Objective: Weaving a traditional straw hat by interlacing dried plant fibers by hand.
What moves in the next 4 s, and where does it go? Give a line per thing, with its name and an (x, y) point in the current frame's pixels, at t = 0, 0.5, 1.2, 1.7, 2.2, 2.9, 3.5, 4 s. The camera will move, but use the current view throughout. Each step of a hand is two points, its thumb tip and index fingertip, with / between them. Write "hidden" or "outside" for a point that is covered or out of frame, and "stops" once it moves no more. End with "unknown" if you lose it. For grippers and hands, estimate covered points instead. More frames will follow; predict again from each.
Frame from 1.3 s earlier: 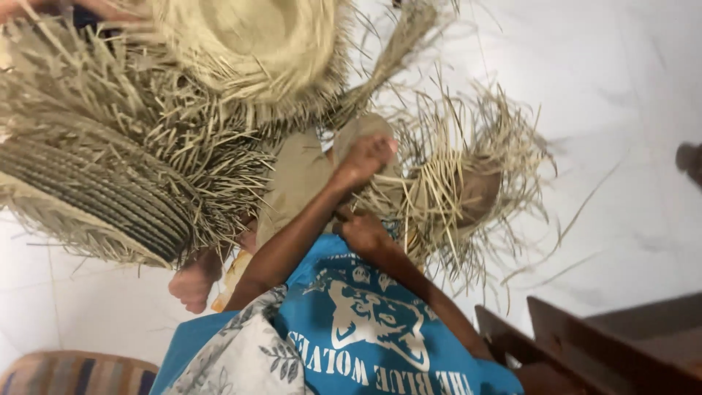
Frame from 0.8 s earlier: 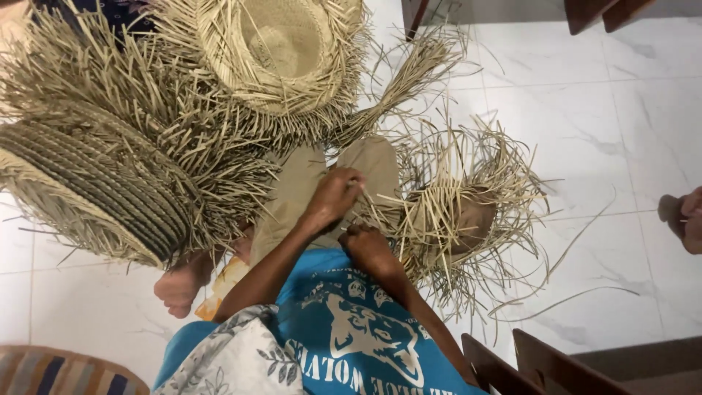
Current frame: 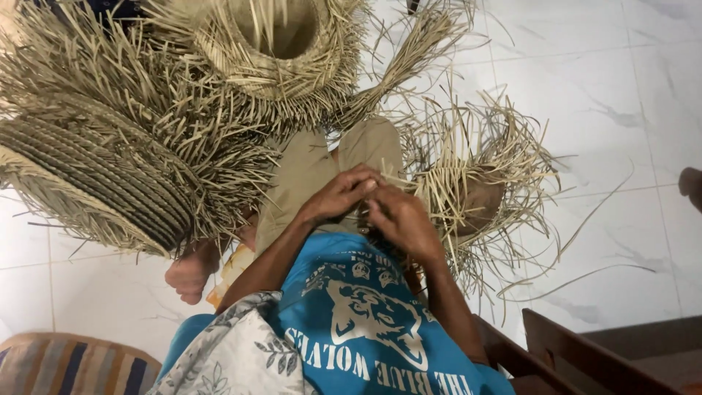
stack of fringed straw hats: (269, 49) (269, 49) (269, 49) (269, 49) (269, 49) (291, 37) (306, 28) (306, 28)
small dark hand tool: hidden (348, 171) (359, 238) (355, 229) (354, 228) (358, 226) (351, 228) (348, 229)
left hand: (375, 184)/(381, 190) (355, 129)/(360, 149) (390, 136)/(387, 125) (341, 165)/(344, 157) (291, 109)/(287, 111) (280, 16)/outside (312, 164)/(310, 147) (318, 167)/(314, 149)
right hand: (372, 211)/(371, 210) (476, 205)/(465, 205) (356, 240)/(351, 235) (354, 240)/(347, 226) (351, 235)/(341, 221) (358, 232)/(356, 229) (349, 236)/(342, 219) (350, 236)/(341, 220)

